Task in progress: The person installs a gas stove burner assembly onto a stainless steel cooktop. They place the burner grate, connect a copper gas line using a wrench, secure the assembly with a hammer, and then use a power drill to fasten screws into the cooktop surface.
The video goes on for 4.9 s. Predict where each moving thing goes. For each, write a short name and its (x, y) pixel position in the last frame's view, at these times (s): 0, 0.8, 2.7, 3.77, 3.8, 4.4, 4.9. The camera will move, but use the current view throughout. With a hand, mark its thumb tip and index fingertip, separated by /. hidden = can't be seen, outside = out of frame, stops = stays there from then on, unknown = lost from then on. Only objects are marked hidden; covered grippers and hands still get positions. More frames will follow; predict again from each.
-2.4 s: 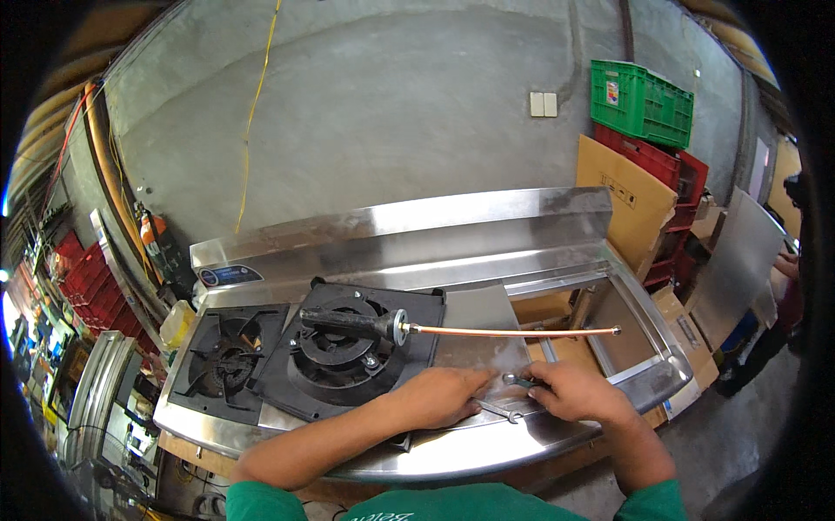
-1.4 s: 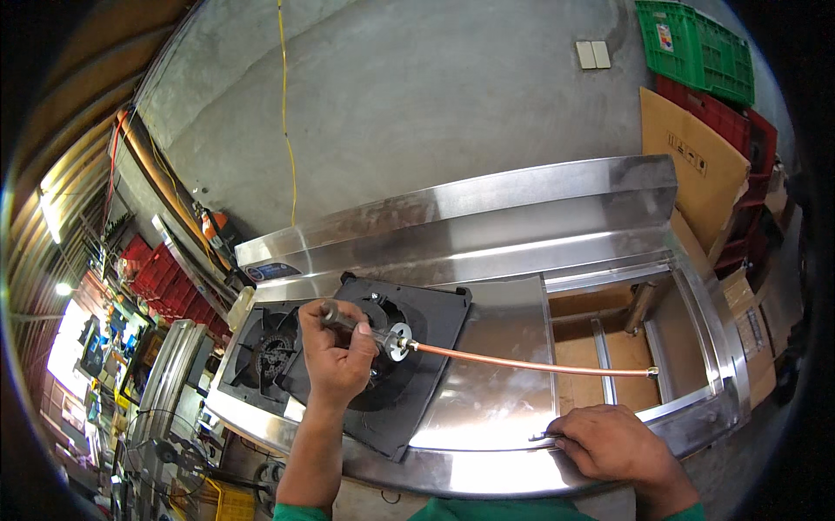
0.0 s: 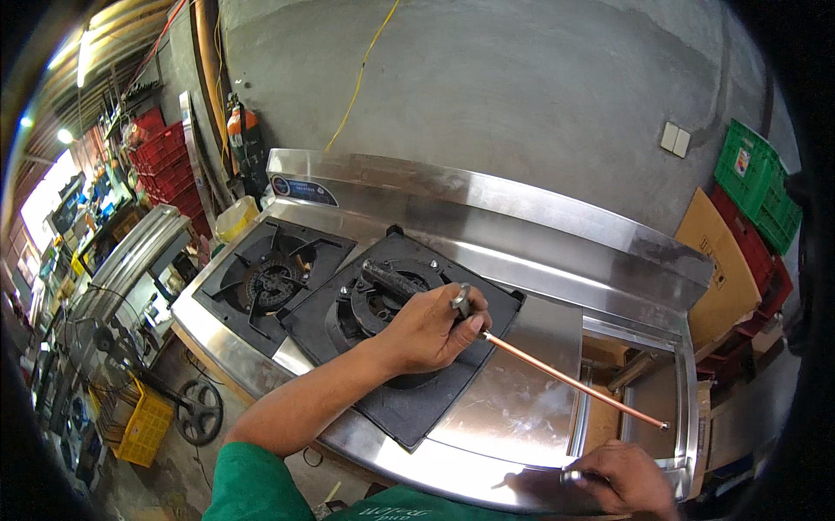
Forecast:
short steel wrench: (463, 303) (476, 289) (484, 329) (478, 324) stops
long steel combination wrench: (571, 478) (524, 314) (536, 278) (529, 301) (525, 283) (487, 379) (511, 350)
left hand: (480, 320)/(480, 306) (481, 320)/(486, 291) (470, 339)/(471, 324) (475, 340)/(470, 324) (476, 338)/(471, 322) (475, 333)/(470, 319) (469, 334)/(472, 318)
right hand: (578, 484)/(579, 466) (509, 335)/(504, 320) (539, 242)/(527, 256) (495, 364)/(487, 344) (517, 300)/(508, 293) (484, 416)/(472, 395) (488, 351)/(486, 335)

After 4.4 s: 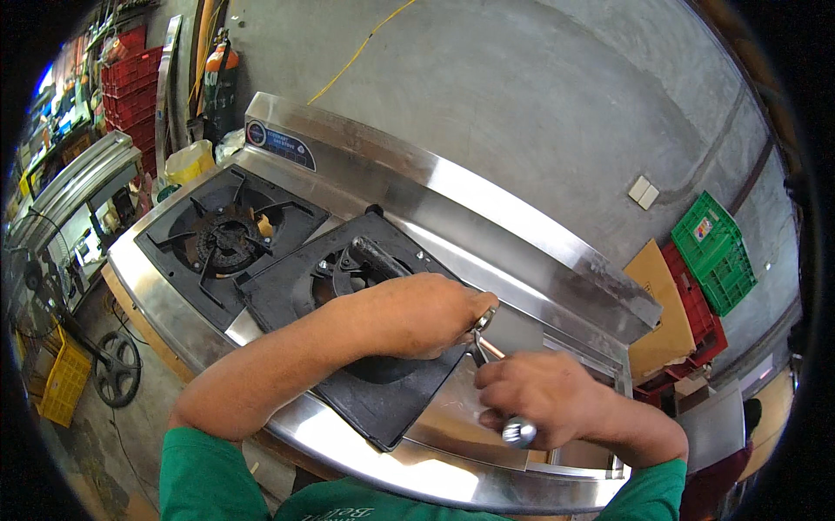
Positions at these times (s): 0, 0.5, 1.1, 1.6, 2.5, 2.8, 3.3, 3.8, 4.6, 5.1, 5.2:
short steel wrench: (483, 320) (486, 326) (480, 331) (479, 329) (481, 326) (473, 328) (475, 335) (470, 329) (474, 325) stops
long steel combination wrench: (496, 384) (523, 359) (504, 385) (439, 408) (521, 284) (566, 280) (460, 400) (534, 271) (458, 400) (481, 380) (535, 319)
right hand: (486, 420)/(483, 399) (501, 357)/(498, 341) (495, 421)/(491, 387) (436, 443)/(420, 430) (537, 248)/(528, 257) (591, 263)/(583, 256) (462, 439)/(445, 423) (565, 226)/(548, 233) (451, 439)/(445, 430) (476, 407)/(468, 389) (519, 327)/(515, 318)

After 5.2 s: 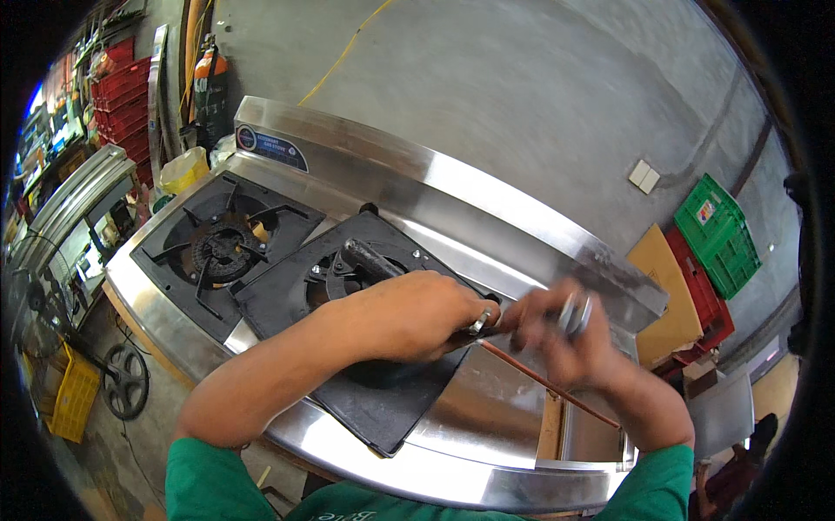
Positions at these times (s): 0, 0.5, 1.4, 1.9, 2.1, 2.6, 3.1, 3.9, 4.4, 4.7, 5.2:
short steel wrench: (479, 323) (468, 317) (498, 316) (505, 312) (501, 312) (499, 314) hidden hidden (495, 311) hidden hidden
long steel combination wrench: (541, 319) (524, 270) (502, 263) (506, 277) (493, 293) (510, 280) (518, 270) (513, 266) (480, 311) (506, 297) (532, 266)
left hand: (468, 343)/(469, 328) (464, 341)/(470, 325) (483, 314)/(467, 343) (488, 287)/(459, 338) (487, 308)/(450, 352) (486, 330)/(450, 360) (476, 324)/(445, 356) (480, 327)/(447, 358) (495, 334)/(459, 359) (492, 319)/(454, 349) (503, 327)/(458, 352)
right hand: (525, 327)/(520, 318) (532, 243)/(533, 220) (463, 298)/(494, 290) (476, 297)/(502, 288) (473, 300)/(490, 294) (498, 278)/(510, 276) (484, 303)/(503, 298) (487, 292)/(497, 284) (472, 302)/(482, 298) (508, 283)/(518, 278) (498, 292)/(509, 282)

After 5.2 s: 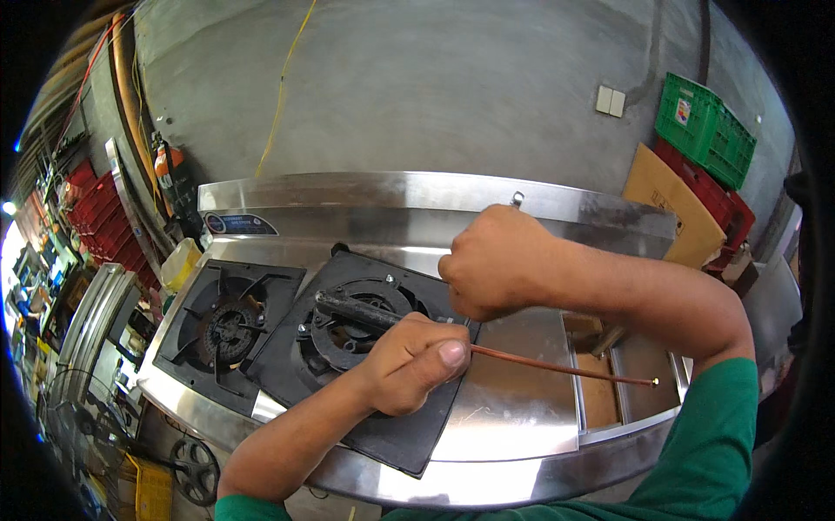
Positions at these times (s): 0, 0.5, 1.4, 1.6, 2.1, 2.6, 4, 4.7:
long steel combination wrench: (498, 254) (484, 303) (527, 261) (510, 255) (490, 261) (492, 253) (490, 284) (498, 268)
left hand: (459, 344)/(435, 375) (473, 332)/(444, 372) (446, 319)/(465, 361) (448, 332)/(458, 373) (443, 354)/(446, 372) (421, 313)/(432, 374) (439, 315)/(432, 376) (409, 323)/(435, 374)
right hand: (472, 293)/(481, 278) (469, 300)/(478, 290) (472, 301)/(490, 287) (465, 304)/(481, 289) (449, 309)/(467, 298) (450, 312)/(474, 299) (463, 282)/(484, 278) (456, 319)/(470, 301)

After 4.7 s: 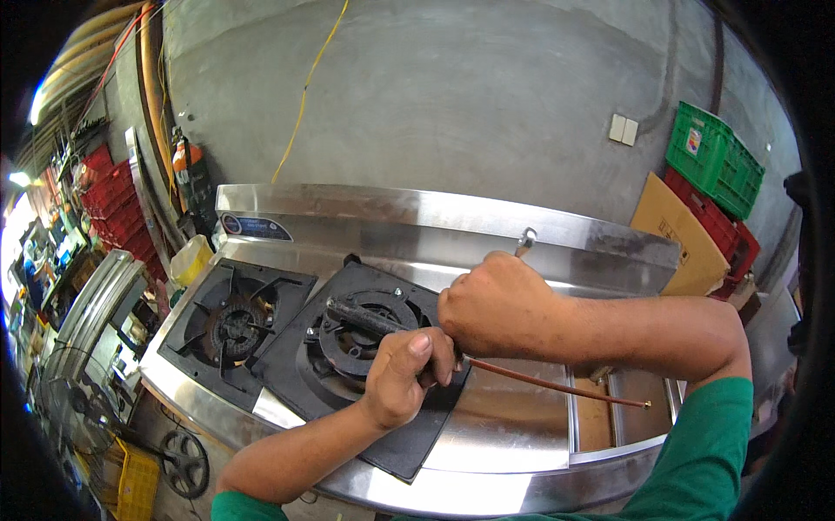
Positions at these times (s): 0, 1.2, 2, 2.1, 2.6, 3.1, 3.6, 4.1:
short steel wrench: hidden (423, 356) (442, 274) stops
left hand: (416, 330)/(436, 382) (405, 297)/(423, 354) (448, 292)/(440, 257) (434, 348)/(424, 304) (434, 368)/(424, 324) (439, 368)/(421, 326) (440, 372)/(425, 327) (448, 370)/(438, 328)
right hand: (460, 333)/(474, 316) (465, 279)/(492, 273) (526, 305)/(519, 290) (558, 336)/(550, 317) (610, 340)/(603, 330) (613, 332)/(608, 332) (604, 364)/(600, 349) (465, 372)/(463, 364)

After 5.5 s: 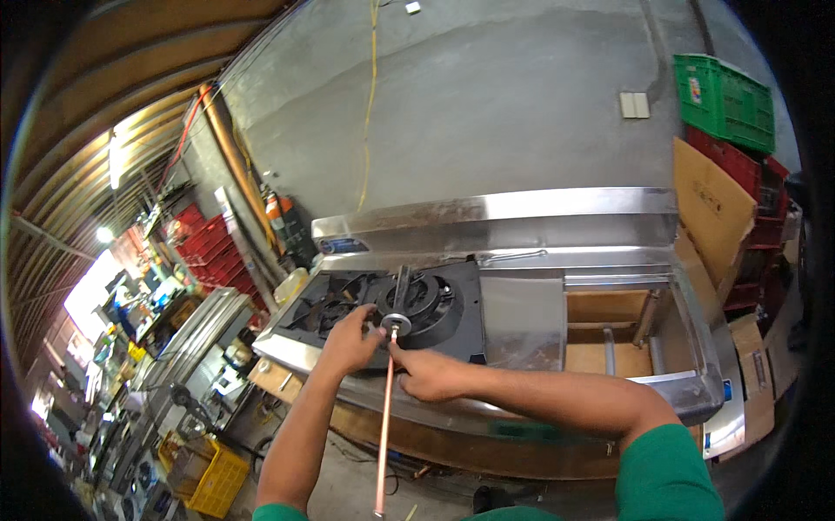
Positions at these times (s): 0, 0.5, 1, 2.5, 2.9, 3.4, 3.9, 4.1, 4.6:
black burner assembly with copper pipe: (420, 313) (397, 329) (407, 340) (403, 330) (407, 330) stops
left hand: (372, 338)/(363, 314) (364, 350)/(356, 358) (341, 346)/(339, 348) (337, 320)/(335, 319) (336, 313)/(333, 315) (332, 310)/(332, 311) (341, 297)/(333, 301) (342, 294)/(333, 298) (339, 294)/(334, 294)
right hand: (394, 384)/(379, 365) (389, 321)/(374, 318) (376, 343)/(358, 323) (345, 324)/(347, 300) (345, 320)/(345, 292) (364, 309)/(370, 297) (371, 302)/(374, 295) (370, 299)/(374, 294) (371, 294)/(376, 291)

